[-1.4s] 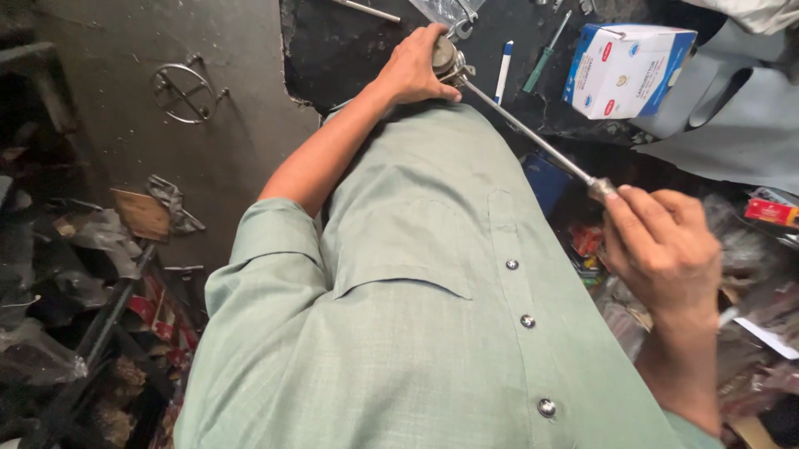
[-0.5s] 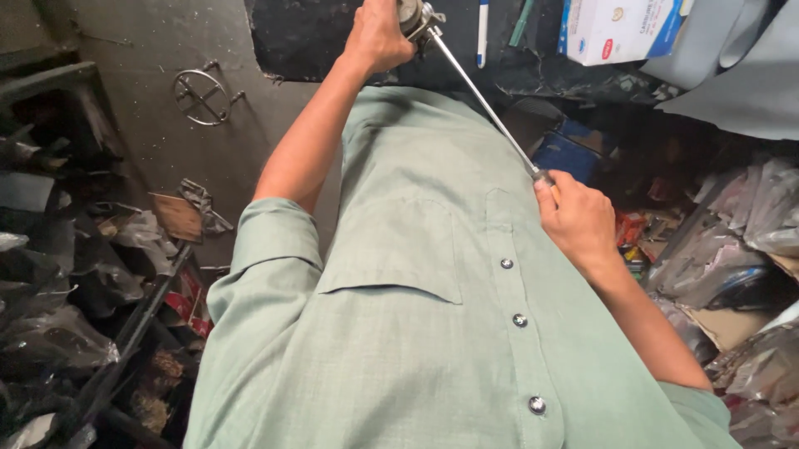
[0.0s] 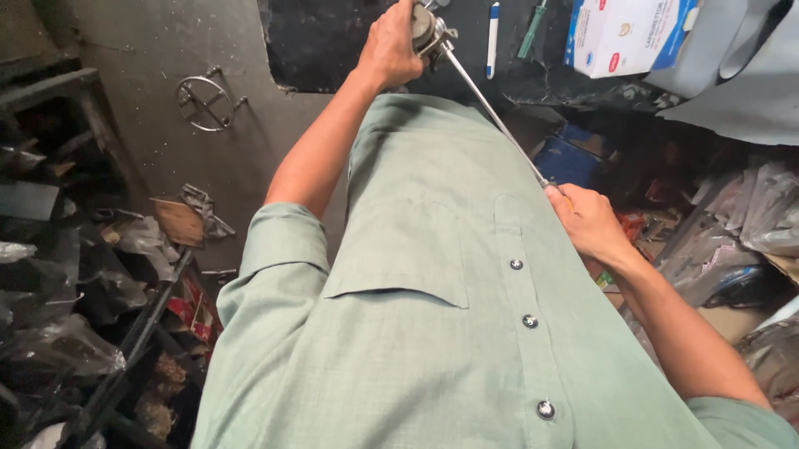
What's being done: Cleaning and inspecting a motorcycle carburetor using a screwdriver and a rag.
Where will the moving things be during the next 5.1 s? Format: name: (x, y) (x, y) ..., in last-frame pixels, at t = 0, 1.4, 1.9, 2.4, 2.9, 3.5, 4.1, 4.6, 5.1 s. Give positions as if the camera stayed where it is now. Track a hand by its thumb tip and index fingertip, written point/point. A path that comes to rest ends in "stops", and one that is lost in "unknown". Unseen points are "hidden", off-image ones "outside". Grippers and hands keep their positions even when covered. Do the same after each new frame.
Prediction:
metal carburetor: (427, 32) (438, 19) (438, 16) (436, 19) (437, 16) (449, 5) (493, 11) (490, 46) (513, 35)
long orange-handled screwdriver: (507, 133) (493, 141) (499, 136) (483, 135) (487, 137) (601, 104) (571, 17) outside outside
left hand: (422, 55)/(416, 7) (439, 44)/outside (436, 36)/outside (431, 41)/outside (430, 42)/outside (451, 42)/outside outside outside outside
right hand: (548, 188)/(557, 208) (525, 198)/(532, 200) (530, 192)/(540, 188) (516, 197)/(525, 209) (522, 191)/(518, 221) (615, 174)/(597, 195) (556, 85)/(564, 93) (547, 69)/(566, 69) (569, 95)/(524, 73)

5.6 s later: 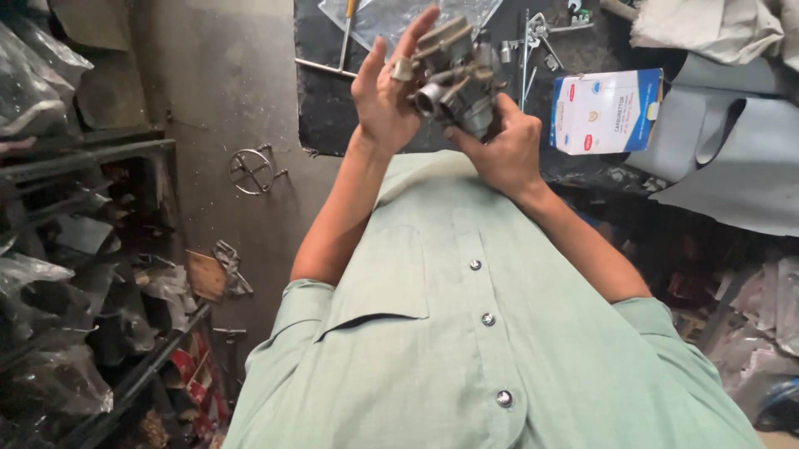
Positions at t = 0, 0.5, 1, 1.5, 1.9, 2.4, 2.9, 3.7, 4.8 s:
metal carburetor: (454, 80) (452, 95) (446, 104) (445, 104) (446, 106) (446, 107) (449, 107) (473, 113) (518, 119)
left hand: (379, 42)/(438, 9) (392, 35)/(456, 24) (393, 40)/(451, 21) (397, 40)/(454, 18) (402, 42)/(454, 19) (401, 45)/(452, 24) (404, 51)/(448, 22) (430, 56)/(453, 39) (491, 97)/(484, 35)
right hand: (446, 132)/(465, 107) (435, 149)/(482, 113) (429, 154)/(476, 110) (430, 153)/(485, 127) (429, 155)/(482, 127) (430, 155)/(481, 128) (438, 150)/(483, 121) (439, 164)/(457, 132) (501, 176)/(484, 153)

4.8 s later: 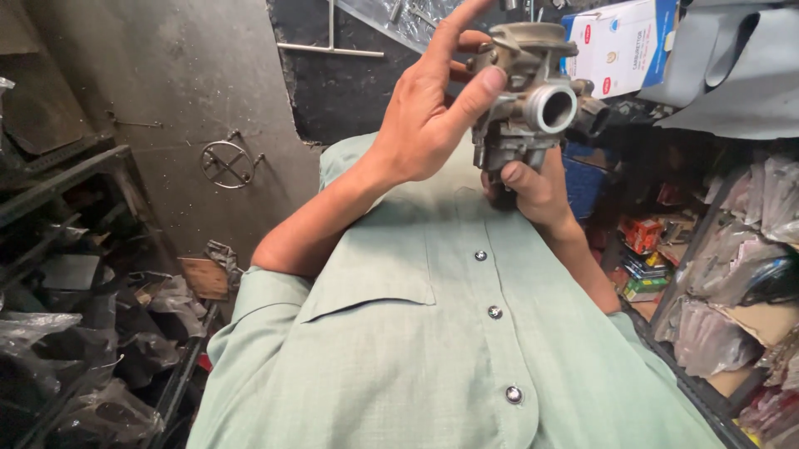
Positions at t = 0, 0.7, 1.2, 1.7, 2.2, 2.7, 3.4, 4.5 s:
metal carburetor: (527, 100) (500, 105) (494, 128) (495, 135) (455, 125) (436, 100) (362, 111) (368, 106)
long orange-handled screwdriver: (486, 40) (486, 40) (486, 40) (486, 40) (513, 31) (548, 22) (565, 146) (552, 146)
left hand: (495, 83)/(478, 2) (467, 130)/(491, 20) (439, 139)/(495, 35) (434, 139)/(510, 40) (410, 94)/(481, 38) (383, 75)/(435, 20) (325, 93)/(336, 37) (350, 97)/(348, 46)
right hand: (514, 170)/(487, 134) (452, 171)/(494, 130) (437, 207)/(486, 152) (489, 236)/(544, 205) (519, 108)/(529, 105) (549, 95)/(558, 87) (685, 171)/(687, 140) (682, 173)/(669, 164)

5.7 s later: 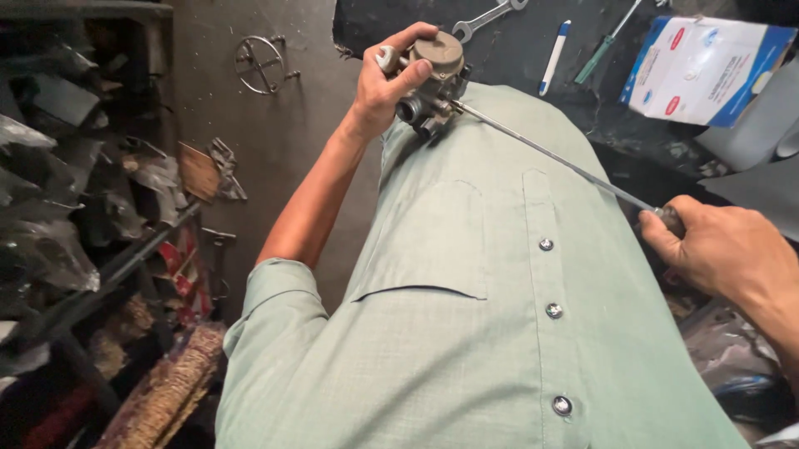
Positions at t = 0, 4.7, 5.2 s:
metal carburetor: (431, 85) (460, 173) (462, 145)
left hand: (430, 67)/(437, 31) (398, 229)/(424, 93) (399, 166)/(442, 61)

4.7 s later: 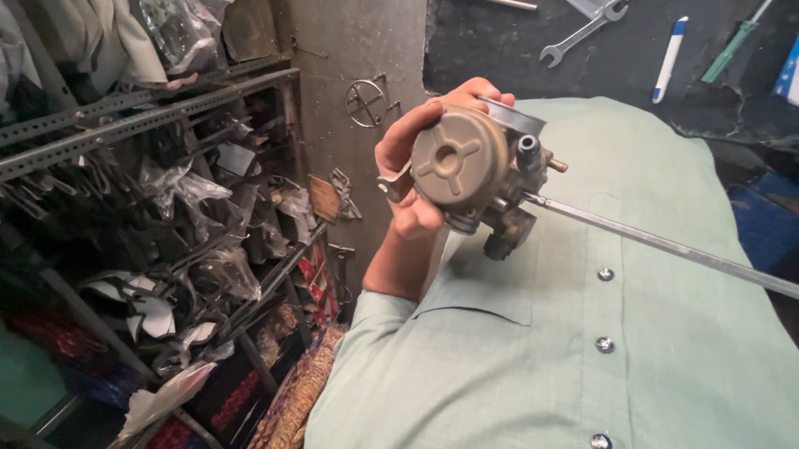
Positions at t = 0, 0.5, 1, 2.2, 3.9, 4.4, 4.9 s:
metal carburetor: (481, 172) (489, 144) (505, 139) (554, 98) (681, 62) (702, 37) (712, 16)
long orange-handled screwdriver: hidden hidden hidden (730, 75) outside stops
left hand: (428, 227)/(437, 105) (427, 171)/(465, 69) (418, 116)/(508, 32) (472, 38)/(553, 6) (656, 58)/outside (675, 17)/outside outside

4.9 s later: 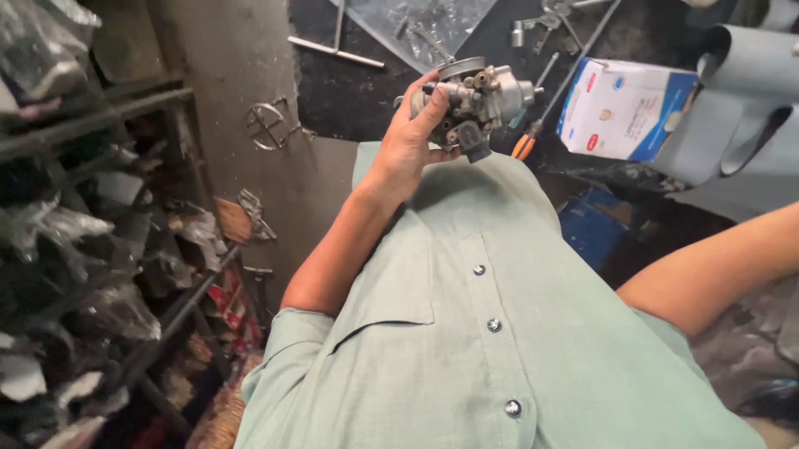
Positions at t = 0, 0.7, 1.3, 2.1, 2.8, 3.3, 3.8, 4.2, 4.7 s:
metal carburetor: (472, 104) (462, 116) (454, 113) (464, 130) (458, 160) (434, 138) (409, 134) (423, 119) (440, 143)
off-white rag: (638, 81) (528, 112) (511, 140) (591, 146) (520, 133) (621, 133) (442, 122) (532, 121) (527, 131)
left hand: (438, 92)/(441, 72) (455, 126)/(421, 68) (453, 127)/(415, 66) (421, 121)/(454, 100) (452, 201)/(417, 90) (369, 133)/(451, 76) (374, 115)/(416, 84) (390, 133)/(405, 60) (415, 148)/(435, 77)
right hand: (747, 74)/(741, 68) (513, 151)/(509, 125) (513, 152)/(504, 133) (608, 177)/(605, 146) (539, 134)/(534, 134) (709, 126)/(670, 90) (471, 113)/(476, 112) (588, 101)/(558, 100) (515, 160)/(533, 156)

